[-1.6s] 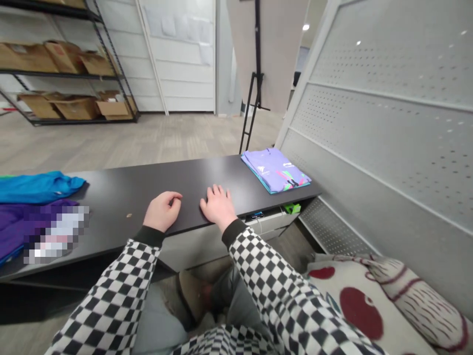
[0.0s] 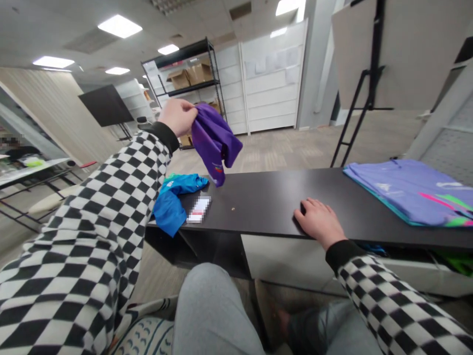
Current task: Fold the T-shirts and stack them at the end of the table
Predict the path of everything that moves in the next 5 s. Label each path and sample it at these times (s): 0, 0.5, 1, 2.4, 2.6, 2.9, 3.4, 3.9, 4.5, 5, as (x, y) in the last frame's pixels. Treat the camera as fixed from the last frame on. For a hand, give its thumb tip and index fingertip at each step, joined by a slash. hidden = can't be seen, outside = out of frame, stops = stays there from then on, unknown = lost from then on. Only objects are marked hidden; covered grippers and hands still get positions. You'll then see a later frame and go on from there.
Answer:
dark purple T-shirt with pink patterned sleeve: (215, 141) (258, 190) (275, 199) (263, 224) (256, 218) (260, 217) (262, 218) (264, 214) (252, 214) (256, 214)
left hand: (195, 108)/(192, 116) (257, 195)/(251, 185) (280, 208)/(284, 214) (237, 192)/(237, 193) (229, 191)/(230, 191) (234, 199)/(228, 186) (249, 205)/(248, 198) (270, 222)/(268, 225) (238, 199)/(239, 197) (262, 220)/(260, 210)
right hand: (297, 209)/(299, 207) (298, 210)/(300, 206) (301, 211)/(301, 199) (317, 202)/(314, 207) (302, 213)/(301, 209) (288, 219)/(296, 202) (290, 215)/(299, 202) (296, 215)/(299, 208) (299, 215)/(298, 212) (300, 215)/(299, 212)

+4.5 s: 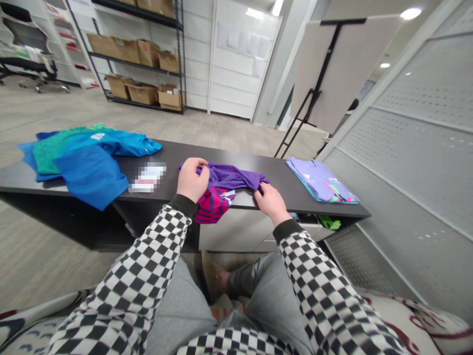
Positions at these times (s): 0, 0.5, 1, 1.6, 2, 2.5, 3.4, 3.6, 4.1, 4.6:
dark purple T-shirt with pink patterned sleeve: (222, 183) (224, 185) (223, 183) (223, 184) (217, 186) (239, 185) (240, 180) (241, 183) (232, 192) (235, 190)
left hand: (206, 168)/(207, 167) (225, 192)/(223, 183) (224, 190)/(222, 182) (223, 189)/(221, 182) (197, 176)/(194, 173) (205, 179)/(207, 170) (204, 178)/(203, 180) (206, 181)/(202, 188) (229, 192)/(228, 184) (206, 177)/(200, 179)
right hand: (257, 190)/(255, 188) (257, 190)/(256, 188) (253, 186)/(252, 183) (240, 183)/(241, 189) (247, 179)/(251, 188) unknown

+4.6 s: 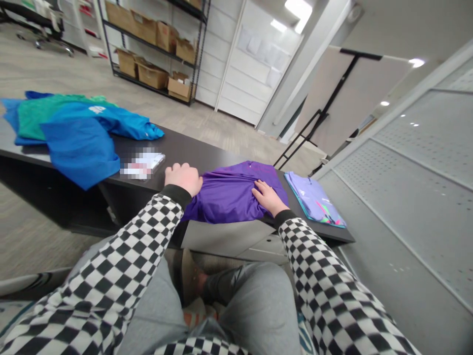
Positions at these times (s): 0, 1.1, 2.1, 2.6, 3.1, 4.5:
dark purple T-shirt with pink patterned sleeve: (231, 193) (227, 196) (225, 186) (232, 185) (239, 188) (246, 199)
left hand: (204, 175)/(198, 175) (213, 181)/(210, 173) (221, 158)/(219, 153) (229, 182)/(227, 180) (224, 174)/(212, 170) (239, 198)/(234, 192)
right hand: (252, 189)/(252, 181) (257, 190)/(259, 182) (259, 168)/(260, 165) (261, 177)/(265, 172) (250, 198)/(251, 200) (270, 202)/(280, 204)

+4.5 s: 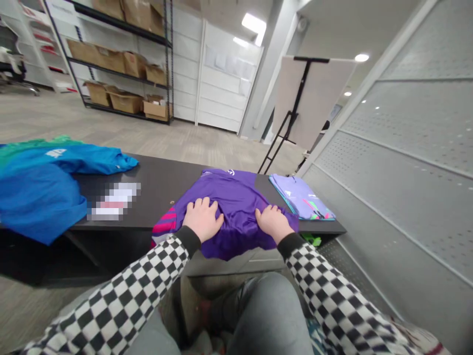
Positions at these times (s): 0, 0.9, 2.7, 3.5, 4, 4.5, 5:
dark purple T-shirt with pink patterned sleeve: (233, 212) (230, 220) (215, 215) (206, 217) (202, 212) (201, 214) (206, 217)
left hand: (224, 213)/(218, 207) (214, 215)/(206, 198) (214, 192)/(203, 183) (204, 191)/(195, 179) (203, 183)/(196, 173) (202, 184)/(197, 173) (208, 189)/(201, 178)
right hand: (257, 209)/(268, 209) (232, 193)/(237, 186) (233, 191)/(238, 185) (228, 194)/(238, 187) (220, 185)/(228, 178) (222, 187)/(231, 181) (225, 191)/(235, 185)

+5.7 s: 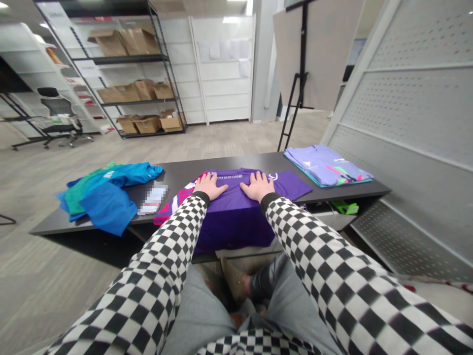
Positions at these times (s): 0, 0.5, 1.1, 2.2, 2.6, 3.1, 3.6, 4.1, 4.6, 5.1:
dark purple T-shirt with pink patterned sleeve: (232, 205) (234, 201) stops
left hand: (229, 185)/(217, 173) (225, 188)/(214, 170) (229, 182)/(217, 167) (230, 168)/(220, 161) (228, 164)/(220, 159) (225, 166)/(219, 159) (223, 163)/(217, 159) (204, 163)/(202, 166) (195, 168)/(188, 170) (182, 166)/(180, 169)
right hand: (240, 182)/(253, 172) (240, 184)/(253, 169) (241, 179)/(255, 166) (235, 166)/(241, 158) (236, 166)/(241, 158) (244, 165)/(248, 157) stops

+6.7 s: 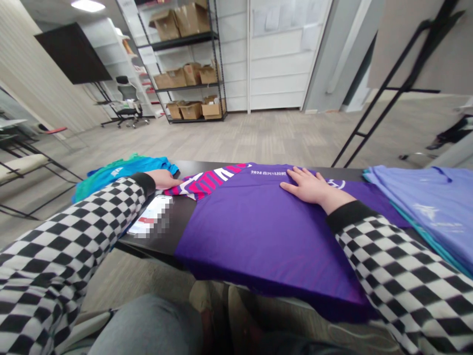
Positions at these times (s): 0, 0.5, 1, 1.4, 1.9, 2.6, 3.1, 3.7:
dark purple T-shirt with pink patterned sleeve: (260, 227) (258, 225) (258, 225) (258, 224) (256, 223) (266, 226) (252, 226) (243, 223)
left hand: (183, 183)/(170, 186) (180, 166)/(177, 166) (176, 173)/(179, 166) (200, 175)/(200, 166) (212, 182)/(211, 172) (261, 179)/(253, 166) (256, 177)/(251, 165) (245, 173)/(241, 162)
right hand: (280, 183)/(286, 171) (280, 183)/(286, 170) (279, 183)/(286, 170) (279, 182)/(287, 169) (286, 175)/(291, 171) (284, 180)/(296, 170) (346, 173)/(338, 167) (350, 186)/(349, 188)

